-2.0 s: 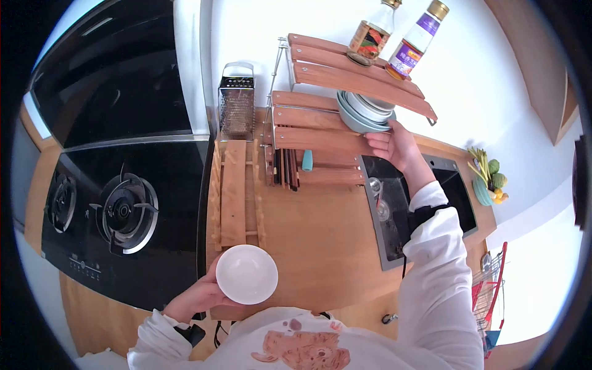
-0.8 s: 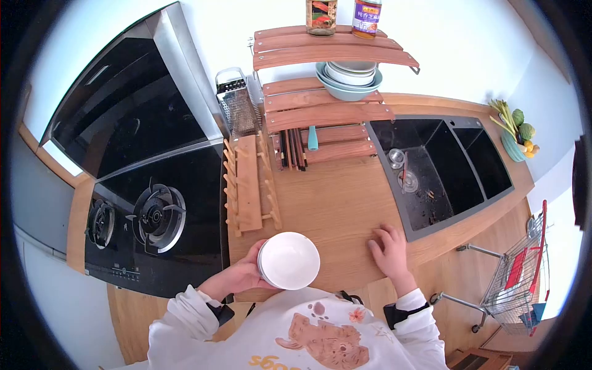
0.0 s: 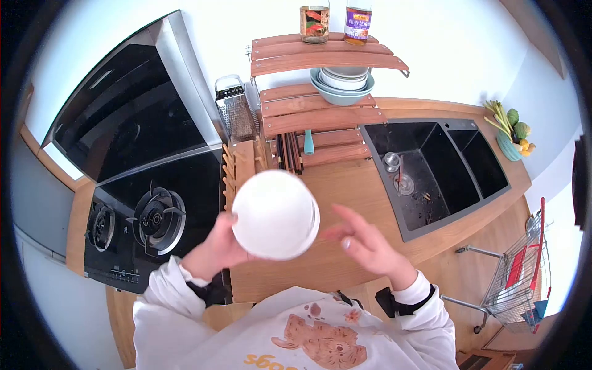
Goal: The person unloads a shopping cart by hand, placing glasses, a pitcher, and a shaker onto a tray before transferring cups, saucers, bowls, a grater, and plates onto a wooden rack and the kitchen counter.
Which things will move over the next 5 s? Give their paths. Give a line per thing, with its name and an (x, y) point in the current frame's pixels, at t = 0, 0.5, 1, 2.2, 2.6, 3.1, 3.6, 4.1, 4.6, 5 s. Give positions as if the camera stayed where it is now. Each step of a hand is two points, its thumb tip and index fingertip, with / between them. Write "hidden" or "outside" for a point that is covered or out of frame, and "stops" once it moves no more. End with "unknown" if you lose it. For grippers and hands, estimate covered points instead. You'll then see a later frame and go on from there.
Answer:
stack of white floral bowls: (275, 215) (279, 104) (284, 90) stops
metal shopping cart with red handle: (516, 275) (516, 275) (516, 275) (516, 275) (516, 275) (516, 275) (516, 275) (533, 280) (521, 284) (514, 285)
left hand: (237, 214)/(278, 202) (251, 99)/(283, 106) (262, 77)/(285, 84) (384, 248)/(396, 233) (463, 290)/(472, 282) (504, 325)/(507, 323) (548, 277)/(556, 266) (548, 274)/(553, 267) (546, 272)/(549, 265) (547, 266)/(547, 264)
right hand: (339, 245)/(336, 209) (368, 240)/(370, 228) (368, 240)/(371, 228) (404, 265)/(408, 256) (472, 325)/(475, 322) outside (491, 366)/(490, 366) (533, 320)/(533, 318) (543, 278)/(541, 278) (517, 295)/(516, 295)

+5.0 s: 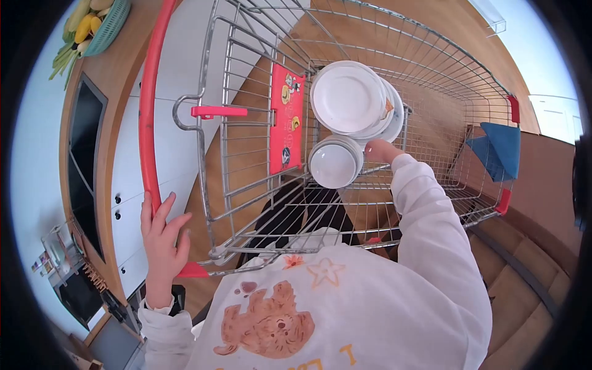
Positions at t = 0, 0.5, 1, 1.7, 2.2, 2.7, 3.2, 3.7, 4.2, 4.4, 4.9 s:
stack of white and gray shallow bowls: (335, 163) (332, 164) (330, 163) (332, 148) (286, 121) (189, 200) (167, 271) (157, 309) (155, 322) (146, 318) (111, 297)
metal shopping cart with red handle: (352, 134) (359, 123) (344, 112) (301, 101) (259, 107) (245, 135) stops
left hand: (179, 232)/(184, 219) (173, 226)/(181, 217) (161, 203)/(169, 195) (157, 144)/(162, 138) (160, 118)/(161, 109) (172, 206)/(197, 178) (162, 266)/(169, 236) (151, 300)/(156, 278) (164, 317)/(164, 300) (157, 316)/(157, 301) (128, 305)/(127, 292)
right hand: (366, 155)/(367, 153) (351, 157)/(356, 153) (349, 156)/(348, 146) (364, 142)/(356, 134) (345, 128)/(343, 119) (254, 195)/(253, 179) (227, 241)/(217, 223) (184, 276)/(176, 260) (161, 291)/(160, 285) (148, 284)/(149, 281) (110, 265)/(114, 261)

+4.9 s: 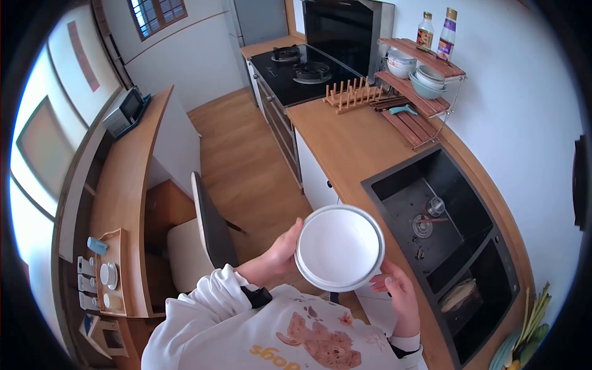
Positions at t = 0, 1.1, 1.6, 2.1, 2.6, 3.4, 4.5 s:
stack of white and gray shallow bowls: (339, 248) (362, 124) (360, 122) (364, 118) stops
left hand: (299, 218)/(322, 227) (339, 115)/(350, 122) (338, 111)/(343, 119) (438, 232)/(441, 229) outside unknown
right hand: (385, 278)/(382, 263) (410, 297)/(417, 296) (398, 299)/(405, 299) outside outside unknown

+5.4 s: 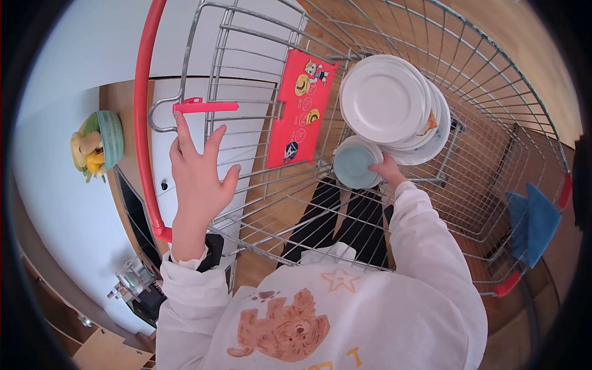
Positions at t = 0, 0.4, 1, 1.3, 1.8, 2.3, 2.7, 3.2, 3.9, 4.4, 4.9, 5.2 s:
stack of small plates topped with a blue saucer: (358, 164) (359, 172) (297, 249) (192, 319) (208, 325) (196, 316) (172, 304) (173, 290) (160, 277) (159, 276) (159, 276) hidden
left hand: (229, 167)/(223, 130) (227, 167)/(219, 131) (213, 260)/(191, 210) (184, 320)/(165, 291) (210, 334)/(201, 322) (201, 325)/(198, 316) (178, 313)/(174, 308) (175, 298)/(173, 293) (164, 290)/(164, 284) (169, 291)/(168, 288) (161, 288)/(159, 285) (179, 307)/(179, 307)
right hand: (370, 167)/(372, 154) (376, 173)/(372, 156) (337, 261)/(333, 208) (214, 321)/(202, 285) (203, 321)/(203, 311) (187, 315)/(190, 307) (163, 301)/(165, 296) (166, 288)/(167, 281) (153, 272)/(149, 265) (150, 274)/(148, 271) (194, 302)/(194, 301) (256, 335)/(261, 335)

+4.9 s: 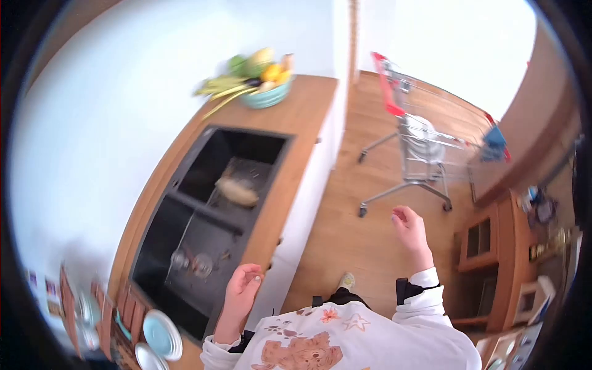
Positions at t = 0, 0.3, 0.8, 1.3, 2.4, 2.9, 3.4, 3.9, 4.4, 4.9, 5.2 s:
stack of white dinner plates: (419, 130) (419, 130) (419, 130) (419, 130) (419, 130) (419, 129) (419, 132) (419, 134) (432, 125) (444, 93) (444, 119)
left hand: (259, 280)/(258, 268) (385, 217)/(389, 208) (430, 159)/(432, 155) (436, 113)/(437, 110) (423, 116)/(418, 119) (408, 130)/(405, 137) (407, 133)/(404, 138) (407, 133)/(402, 138) (424, 120)/(416, 126) (437, 94)/(428, 98) (445, 124)/(432, 134)
right hand: (395, 218)/(396, 211) (466, 236)/(468, 232) (475, 249)/(476, 248) (485, 165)/(485, 164) (435, 128)/(435, 131) (428, 124)/(429, 127) (431, 129)/(432, 132) (432, 129)/(429, 131) (444, 126)/(440, 127) (454, 86)/(449, 88) (448, 105)/(441, 108)

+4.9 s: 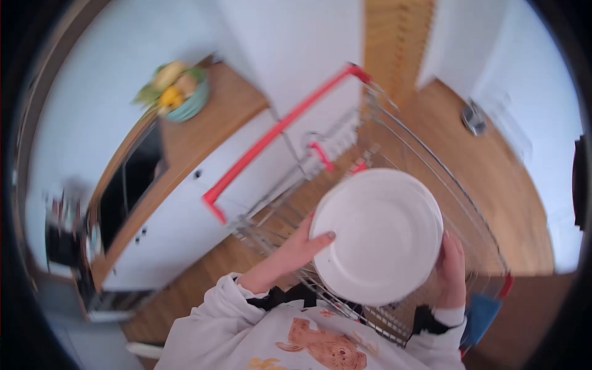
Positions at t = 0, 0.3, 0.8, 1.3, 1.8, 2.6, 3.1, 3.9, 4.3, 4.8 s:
stack of white dinner plates: (376, 237) (239, 287) (168, 326) (139, 310) (112, 305) (101, 316) (99, 328) (92, 326) (88, 327) (86, 320)
left hand: (330, 234)/(324, 219) (203, 292)/(209, 279) (160, 341)/(169, 335) (140, 328)/(151, 329) (112, 320)/(122, 324) (103, 328)/(112, 331) (102, 337)/(108, 340) (95, 335)/(100, 337) (91, 334)/(95, 336) (88, 327)/(91, 329)
right hand: (440, 233)/(430, 226) (287, 281)/(288, 267) (172, 309)/(174, 301) (131, 289)/(136, 288) (106, 281)/(111, 283) (93, 300)/(97, 301) (92, 316)/(96, 318) (85, 316)/(88, 316) (83, 317)/(85, 317) (82, 311)/(84, 311)

